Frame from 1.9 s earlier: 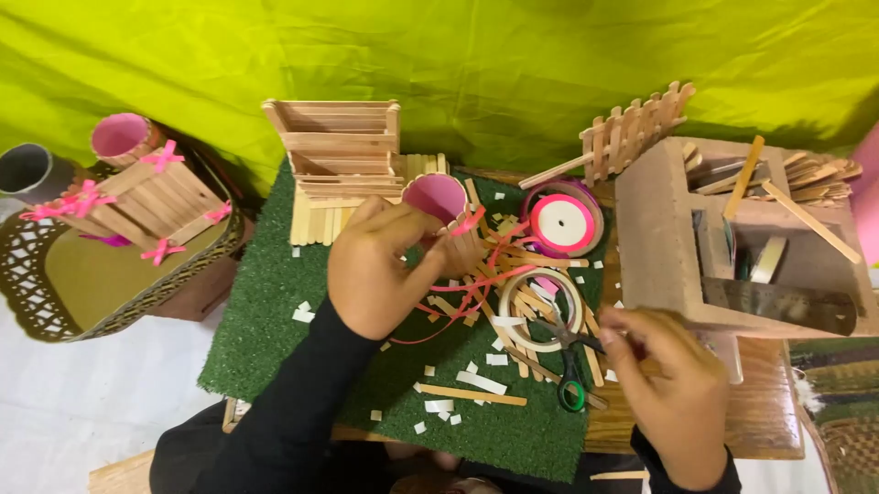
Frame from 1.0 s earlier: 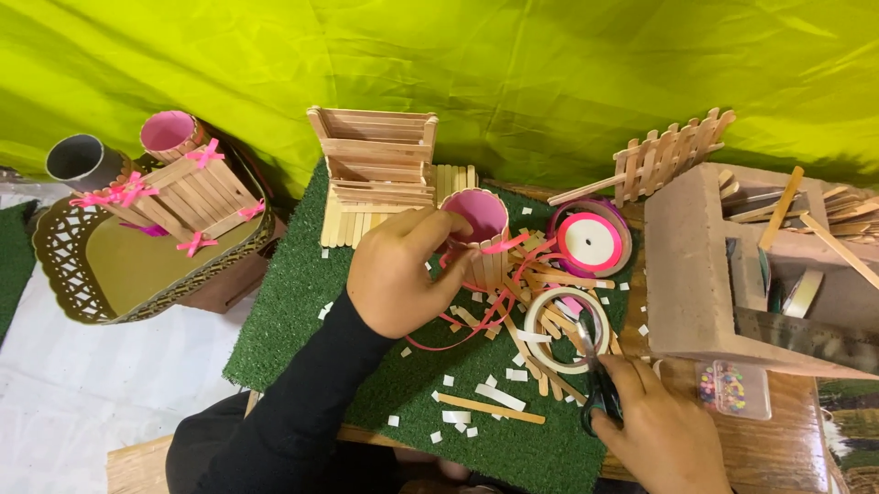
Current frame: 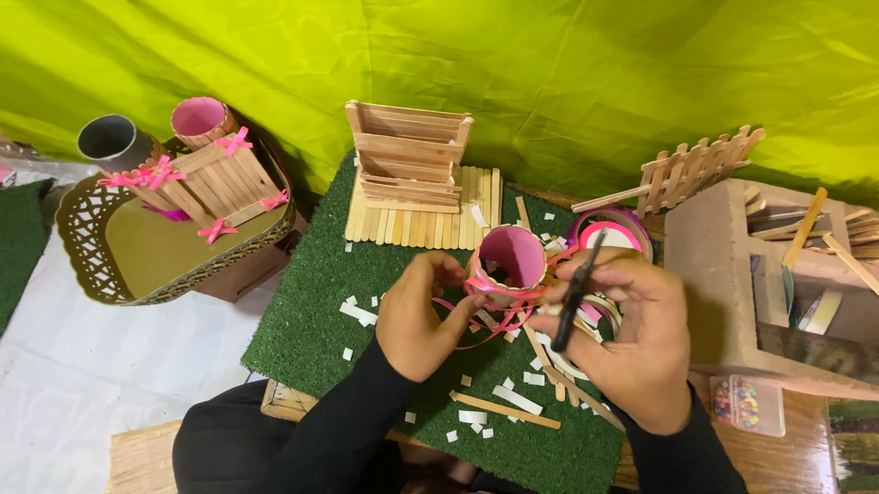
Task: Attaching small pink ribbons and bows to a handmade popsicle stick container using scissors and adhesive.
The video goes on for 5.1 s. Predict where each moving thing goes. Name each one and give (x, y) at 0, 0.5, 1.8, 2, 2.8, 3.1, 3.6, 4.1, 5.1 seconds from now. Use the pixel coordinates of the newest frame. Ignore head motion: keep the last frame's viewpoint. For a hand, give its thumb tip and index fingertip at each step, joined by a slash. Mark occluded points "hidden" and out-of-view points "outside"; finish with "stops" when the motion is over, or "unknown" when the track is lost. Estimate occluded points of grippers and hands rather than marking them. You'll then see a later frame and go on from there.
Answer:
black and green scissors: (577, 291) (596, 296) (542, 246) (541, 246) (538, 249) (535, 249) (534, 245) (528, 245) (527, 246)
popsicle stick cup with pink lining: (507, 266) (510, 268) (516, 241) (516, 242) (513, 243) (510, 243) stops
thin pink ribbon strand: (492, 291) (494, 295) (499, 282) (499, 280) (506, 275) (502, 274) (498, 270) (494, 267) (492, 263)
left hand: (476, 300)/(454, 270) (462, 301)/(458, 293) (491, 301)/(488, 291) (499, 292)/(497, 279) (496, 272)/(488, 271) (495, 268)/(483, 270) (486, 269)/(480, 269) (491, 267)/(478, 269) (484, 265)/(475, 264)
right hand: (541, 334)/(604, 271) (563, 304)/(668, 196) (574, 271)/(545, 159) (571, 267)/(544, 161) (561, 265)/(541, 168) (562, 273)/(537, 170) (560, 272)/(532, 169) (555, 272)/(523, 177) (556, 265)/(520, 176)

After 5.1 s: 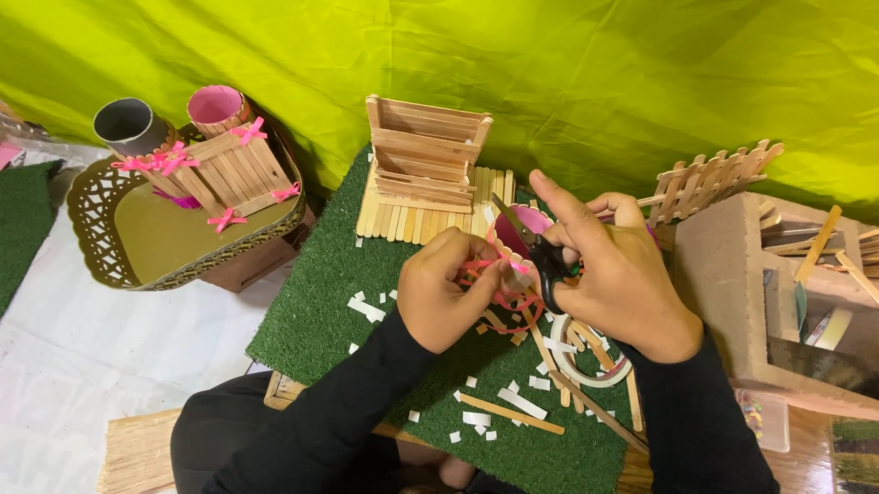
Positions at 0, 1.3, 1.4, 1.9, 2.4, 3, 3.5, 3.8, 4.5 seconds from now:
black and green scissors: (538, 250) (535, 250) (538, 250) (535, 250) (558, 254) (584, 391) (521, 362) (529, 390) (556, 376)
popsicle stick cup with pink lining: (515, 244) (514, 244) (512, 250) (502, 250) (514, 260) stops
thin pink ribbon strand: (503, 266) (508, 275) (496, 273) (486, 277) (489, 291) (491, 302) (480, 301) (479, 304) (485, 294)
left hand: (494, 268)/(485, 266) (508, 274)/(508, 266) (499, 280)/(501, 228) (486, 294)/(473, 261) (468, 312)/(469, 297) (465, 318)/(473, 309) (451, 328)/(454, 304) (455, 337)/(455, 319) (473, 341)/(466, 322)
right hand: (565, 271)/(534, 181) (550, 266)/(534, 171) (547, 275)/(535, 176) (526, 273)/(526, 182) (534, 300)/(553, 181) (572, 456)/(561, 370) (512, 415)/(509, 350) (523, 449)/(511, 369) (558, 417)/(539, 350)

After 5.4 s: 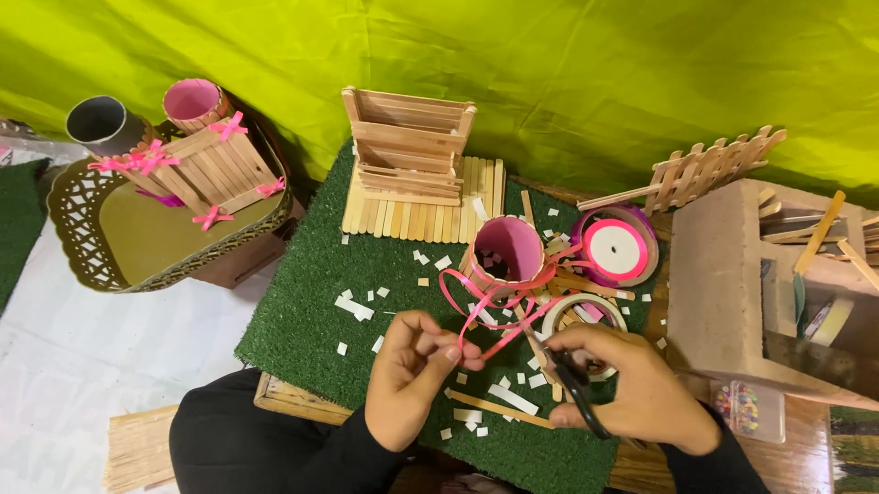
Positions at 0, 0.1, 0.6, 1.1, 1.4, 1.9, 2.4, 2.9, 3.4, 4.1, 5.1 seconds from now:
black and green scissors: (560, 370) (545, 376) (514, 372) (518, 372) (516, 370) (520, 373) (517, 357) (514, 353) (530, 378) (542, 376) (516, 367)
left hand: (450, 354)/(441, 334) (453, 346)/(430, 328) (459, 347)/(419, 342) (460, 345)/(420, 343) (459, 344)/(417, 339) (462, 343)/(424, 334) (468, 328)/(430, 320) (463, 333)/(436, 311) (463, 355)/(482, 332) (465, 344)/(487, 311) (475, 360)/(503, 313)
right hand: (554, 429)/(545, 358) (546, 437)/(529, 357) (520, 427)/(495, 357) (520, 425)/(502, 362) (514, 422)/(501, 359) (518, 431)/(510, 367) (513, 408)/(506, 352) (507, 402)/(503, 348) (525, 437)/(512, 366) (543, 443)/(523, 392) (518, 434)/(510, 384)

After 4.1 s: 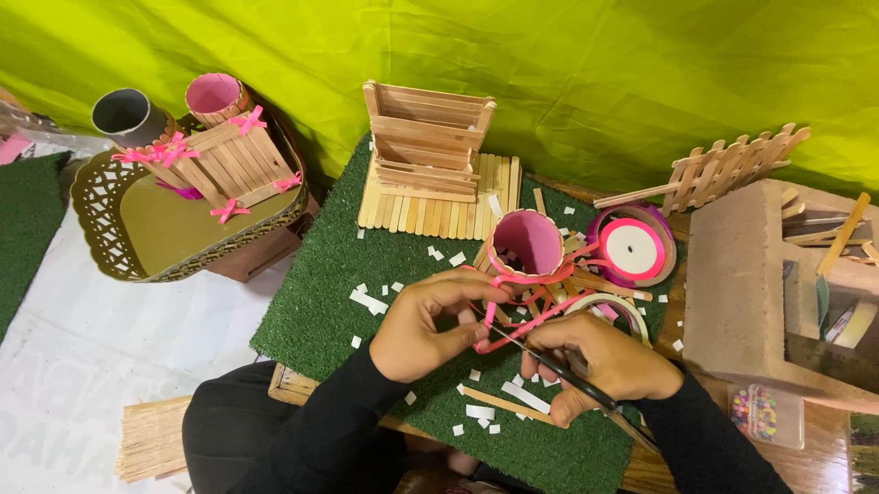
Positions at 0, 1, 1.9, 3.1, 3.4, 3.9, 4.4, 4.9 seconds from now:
black and green scissors: (556, 368) (530, 359) (598, 374) (590, 374) stops
popsicle stick cup with pink lining: (522, 251) (522, 251) (522, 251) (533, 247) (535, 246) stops
thin pink ribbon strand: (492, 305) (511, 293) (513, 286) (569, 248) (563, 253) (569, 258) (562, 263) (564, 256)
left hand: (480, 333)/(504, 301) (490, 349)/(520, 303) (448, 302)/(440, 274) (537, 237)/(508, 218) (539, 247)/(526, 239) (553, 255)/(540, 253) (531, 253)/(538, 250) (527, 254)/(537, 259)
right hand: (557, 434)/(536, 384) (530, 425)/(524, 376) (612, 426)/(590, 321) (600, 253)/(586, 226) (591, 256)/(578, 247) (589, 292)/(579, 272) (568, 294)/(567, 279) (570, 271)/(568, 256)

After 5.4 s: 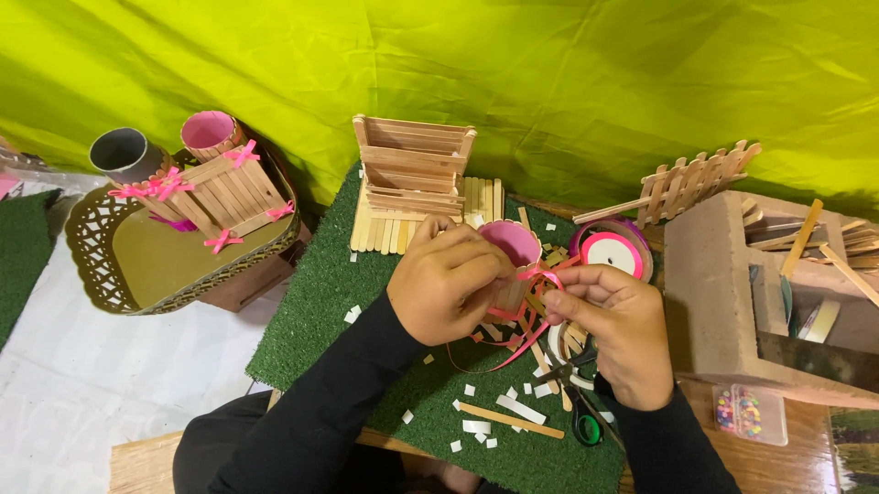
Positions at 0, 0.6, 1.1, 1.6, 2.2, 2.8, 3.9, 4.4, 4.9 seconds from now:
thin pink ribbon strand: (537, 274) (538, 279) (530, 290) (523, 290) (521, 292) (520, 293) (520, 296) stops
left hand: (489, 282)/(506, 277) (486, 281)/(504, 274) (488, 277)/(503, 270) (486, 283)/(502, 279) (497, 286)/(507, 277) (481, 287)/(506, 280) (485, 297)/(513, 287) (496, 306)/(509, 297) (501, 306)/(511, 296)
right hand: (554, 303)/(555, 276) (560, 294)/(565, 278) (546, 309)/(537, 300) (525, 307)/(532, 289) (519, 307)/(537, 293) (526, 308)/(539, 290) (531, 309)/(542, 289) (532, 307)/(542, 288) (536, 308)/(551, 291)

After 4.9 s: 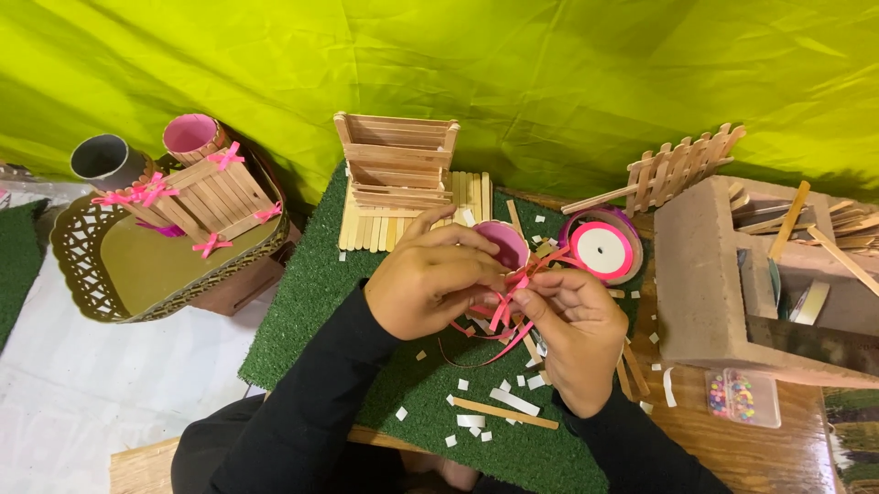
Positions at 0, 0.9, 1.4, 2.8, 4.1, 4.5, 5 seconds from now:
left hand: (488, 300)/(497, 290) (491, 298)/(486, 285) (472, 297)/(495, 291) (470, 300)/(493, 294) (477, 293)/(494, 281) (475, 293)/(491, 282) (482, 286)/(492, 286)
right hand: (524, 300)/(539, 283) (507, 311)/(517, 291) (528, 307)/(531, 284) (517, 303)/(524, 287) (482, 326)/(479, 319) (479, 325)/(479, 320) (501, 293)/(527, 280)

